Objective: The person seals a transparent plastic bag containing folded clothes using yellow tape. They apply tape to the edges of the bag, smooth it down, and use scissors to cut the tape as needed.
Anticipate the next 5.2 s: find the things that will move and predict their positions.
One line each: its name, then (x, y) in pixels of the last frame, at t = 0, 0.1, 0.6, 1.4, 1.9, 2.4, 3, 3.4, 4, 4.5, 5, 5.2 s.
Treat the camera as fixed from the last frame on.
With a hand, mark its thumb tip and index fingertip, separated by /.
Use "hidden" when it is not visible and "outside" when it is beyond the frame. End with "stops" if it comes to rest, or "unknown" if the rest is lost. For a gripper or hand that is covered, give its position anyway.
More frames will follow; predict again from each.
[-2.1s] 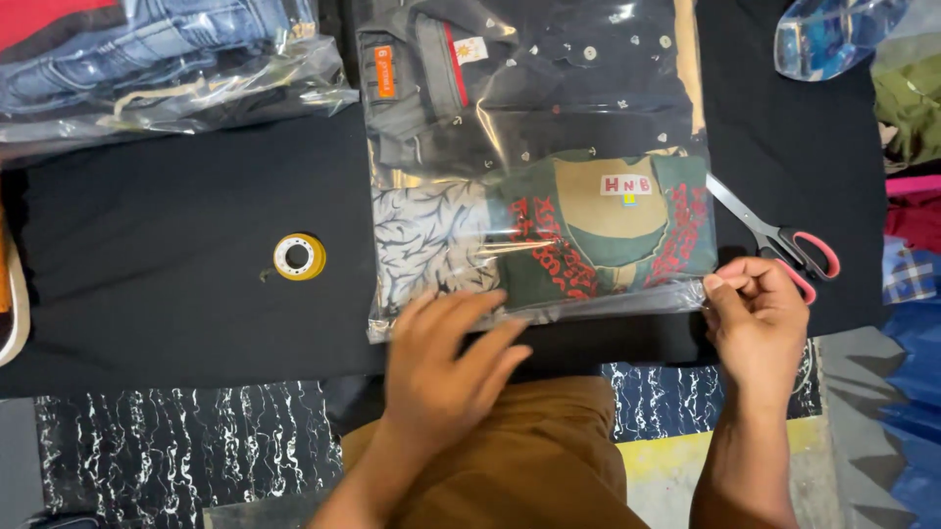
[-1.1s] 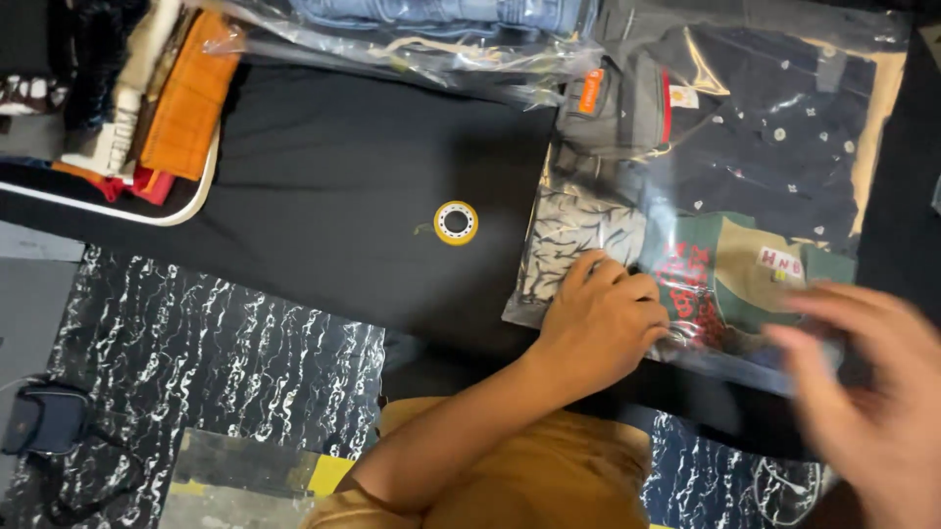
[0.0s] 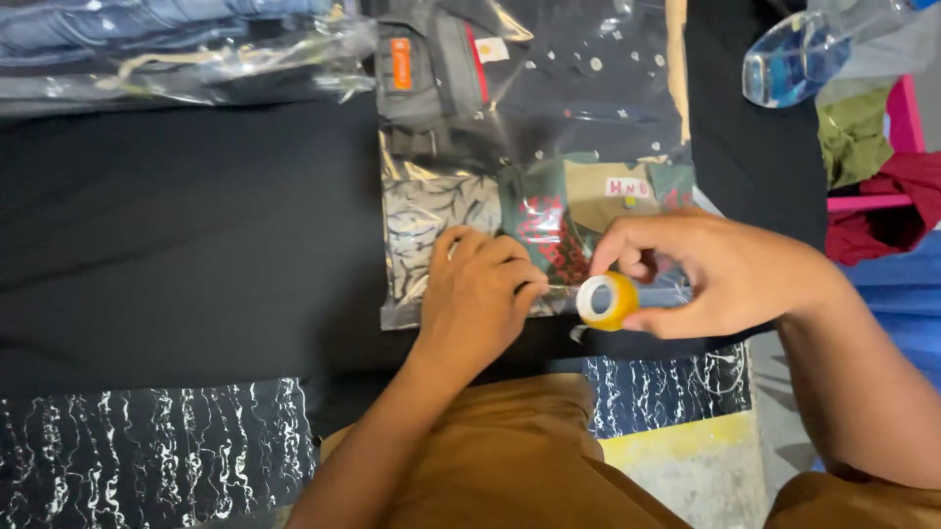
yellow tape roll: (606, 301) (592, 306) (570, 277) (574, 265) (574, 242) (573, 249) (570, 246) (577, 250) (590, 241) (587, 235) (594, 239) (598, 240)
scissors with pink and black handles: (709, 207) (709, 207) (709, 207) (709, 207) (709, 207) (709, 207) (709, 207) (709, 207) (746, 241) (763, 284) (673, 297) (666, 291)
left hand: (540, 281)/(533, 289) (538, 282)/(533, 285) (542, 279)/(536, 284) (542, 322)/(553, 286) (542, 325)/(554, 288) (547, 319)/(560, 270) (547, 321)/(556, 263) (571, 284)/(574, 206) (582, 268)/(596, 213) (581, 263)/(593, 211) (577, 270)/(601, 218) (580, 274)/(606, 218)
right hand: (641, 328)/(607, 284) (622, 334)/(589, 295) (591, 302)/(571, 264) (591, 293)/(568, 236) (572, 267)/(587, 230) (572, 274)/(571, 247) (572, 264)/(567, 250) (580, 275)/(582, 231) (760, 281)/(777, 235) (776, 342)/(778, 287) (708, 340)/(682, 291) (700, 329)/(676, 285)

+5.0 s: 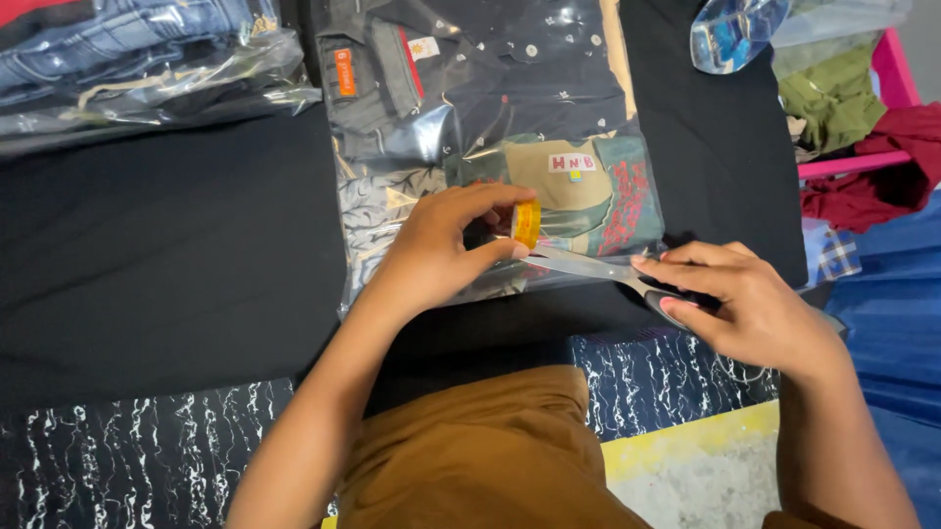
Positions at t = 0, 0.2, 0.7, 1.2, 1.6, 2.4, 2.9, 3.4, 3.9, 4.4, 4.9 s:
yellow tape roll: (526, 223) (529, 224) (522, 213) (466, 208) (427, 256) (455, 274) (464, 274) (441, 271) (405, 272) (516, 169) (351, 295)
scissors with pink and black handles: (629, 275) (622, 269) (636, 252) (726, 233) (715, 229) (686, 235) stops
left hand: (515, 256)/(531, 202) (518, 258)/(535, 202) (521, 247)/(526, 185) (464, 248)/(462, 175) (431, 299)/(425, 220) (433, 332)/(407, 293) (432, 332)/(422, 338) (368, 359)/(329, 327) (345, 313)/(338, 312) (356, 303)/(354, 308) (350, 308)/(355, 311)
right hand: (672, 314)/(637, 267) (661, 304)/(631, 262) (671, 285)/(646, 239) (742, 267)/(751, 233) (730, 245)/(745, 192) (464, 293)/(449, 231) (466, 308)/(463, 240) (436, 312)/(442, 233) (420, 286)/(398, 235) (532, 192)/(522, 126) (347, 322)/(341, 271)

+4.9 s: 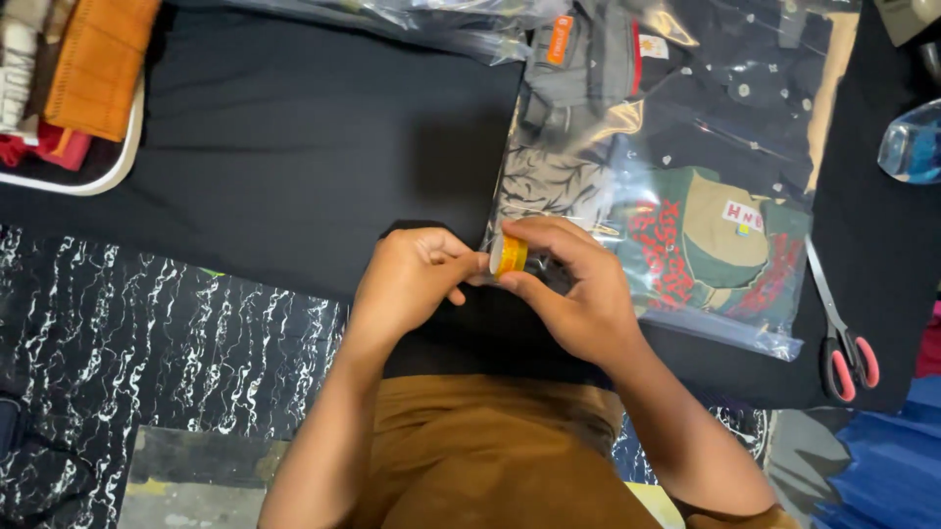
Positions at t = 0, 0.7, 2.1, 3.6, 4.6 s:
yellow tape roll: (509, 256) (506, 240) (504, 238) (515, 215) (515, 209)
left hand: (477, 264)/(475, 268) (482, 270)/(475, 259) (489, 273)/(477, 259) (487, 260)/(467, 237) (486, 246)/(468, 228)
right hand: (497, 280)/(506, 229) (493, 260)/(504, 214) (500, 258)/(507, 210) (495, 228)/(513, 193) (498, 229)/(518, 185)

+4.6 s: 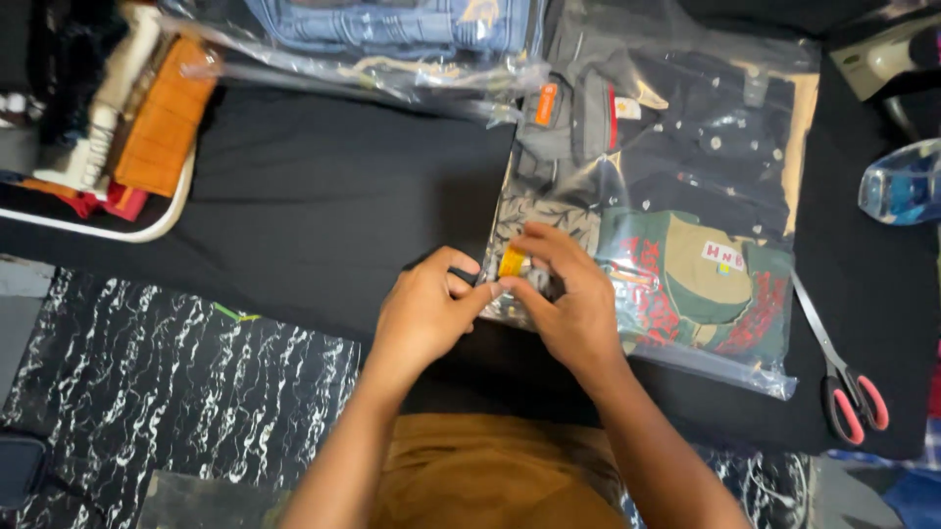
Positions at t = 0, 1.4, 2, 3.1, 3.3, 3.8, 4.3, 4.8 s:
yellow tape roll: (512, 262) (515, 250) (524, 252) (521, 251) (522, 253) (520, 255) (508, 241) (528, 237)
scissors with pink and black handles: (835, 363) (835, 363) (846, 365) (623, 337) (613, 330) (609, 329) (618, 328) (817, 320)
left hand: (487, 295)/(472, 279) (507, 287)/(523, 230) (513, 285)/(534, 228) (516, 286)/(527, 234) (520, 290)/(529, 237) (517, 292)/(528, 237) (504, 276)/(513, 217) (523, 276)/(531, 208)
right hand: (498, 279)/(514, 241) (781, 344)/(806, 312) (854, 414)/(873, 371) (643, 380)/(632, 331) (632, 375)/(621, 325) (627, 369)/(615, 320) (632, 366)/(623, 320) (805, 360)/(841, 334)

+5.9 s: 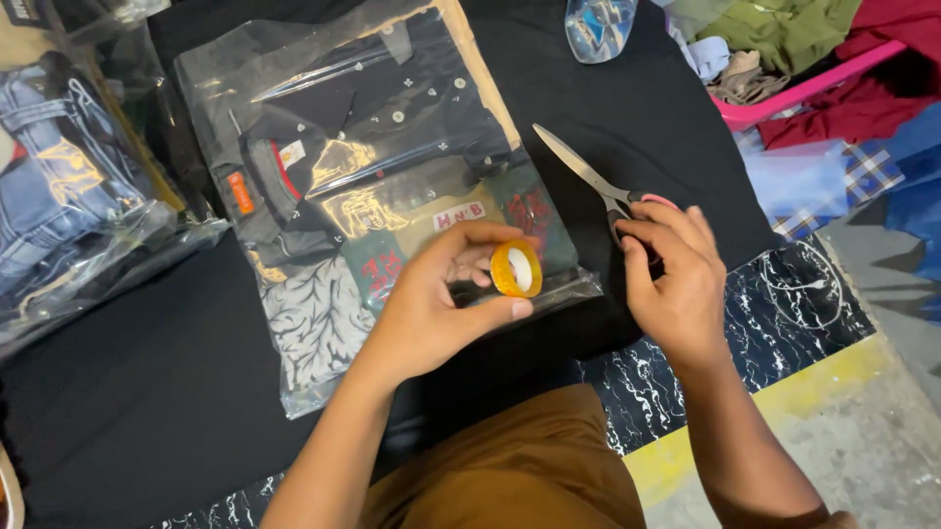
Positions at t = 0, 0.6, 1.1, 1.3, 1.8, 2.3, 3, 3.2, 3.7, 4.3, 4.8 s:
yellow tape roll: (516, 270) (547, 277) (554, 255) (548, 255) (548, 250) (549, 250) (538, 233) (543, 233) (542, 229) stops
scissors with pink and black handles: (612, 195) (610, 192) (610, 192) (610, 192) (610, 192) (610, 192) (610, 192) (610, 192) (619, 193) (694, 267) (663, 261)
left hand: (521, 314)/(515, 244) (553, 335)/(556, 247) (560, 290)/(566, 229) (560, 274)/(565, 227) (555, 268)/(564, 222) (557, 280)/(562, 216) (544, 259)/(552, 206) (549, 261)/(553, 205) (548, 263)/(543, 201) stops
right hand: (629, 243)/(622, 229) (559, 309)/(558, 302) (558, 308)/(555, 306) (561, 300)/(557, 301) (556, 294)/(576, 321) (566, 283)/(580, 263) (571, 283)/(579, 272) (631, 252)/(641, 231) (640, 234)/(642, 193) (732, 299)/(699, 256) (698, 284)/(663, 248)

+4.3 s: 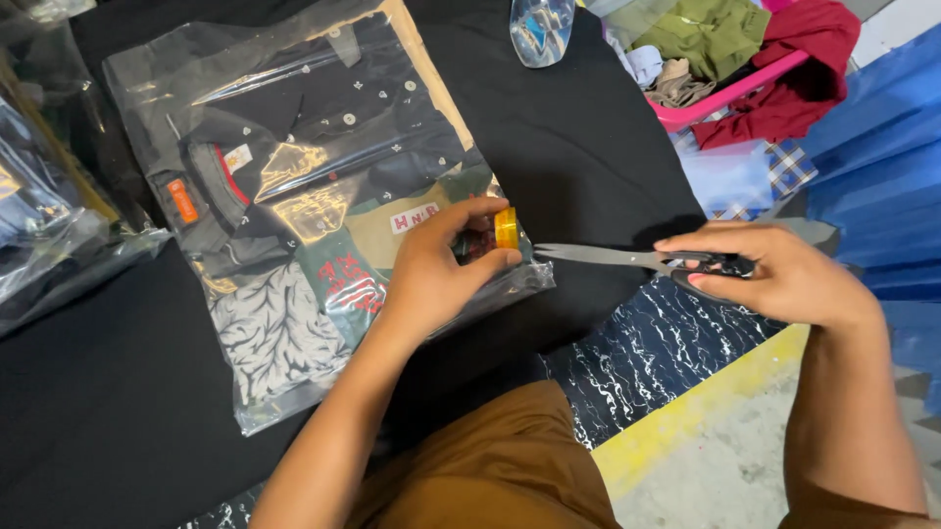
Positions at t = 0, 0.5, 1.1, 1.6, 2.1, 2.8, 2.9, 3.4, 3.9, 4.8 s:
yellow tape roll: (506, 229) (505, 230) (505, 225) (505, 221) (505, 218) (224, 340) (132, 420) (86, 470) (94, 459) (168, 480)
scissors with pink and black handles: (657, 262) (628, 259) (625, 253) (619, 251) (620, 254) (629, 199) (626, 196) (655, 181) (444, 237) (444, 237)
left hand: (509, 263)/(503, 209) (508, 265)/(500, 209) (508, 261)/(502, 206) (506, 256)/(503, 202) (513, 253)/(502, 197) (250, 369)/(195, 320) (157, 431)/(111, 407) (104, 472)/(73, 445) (100, 482)/(67, 439) (191, 493)/(88, 480)
right hand: (696, 289)/(661, 249) (662, 278)/(626, 244) (657, 273)/(622, 241) (652, 273)/(618, 241) (652, 272)/(618, 240) (650, 225)/(676, 206) (651, 218)/(668, 204) (681, 180)/(687, 171) (483, 344)/(474, 314) (227, 461)/(219, 448)

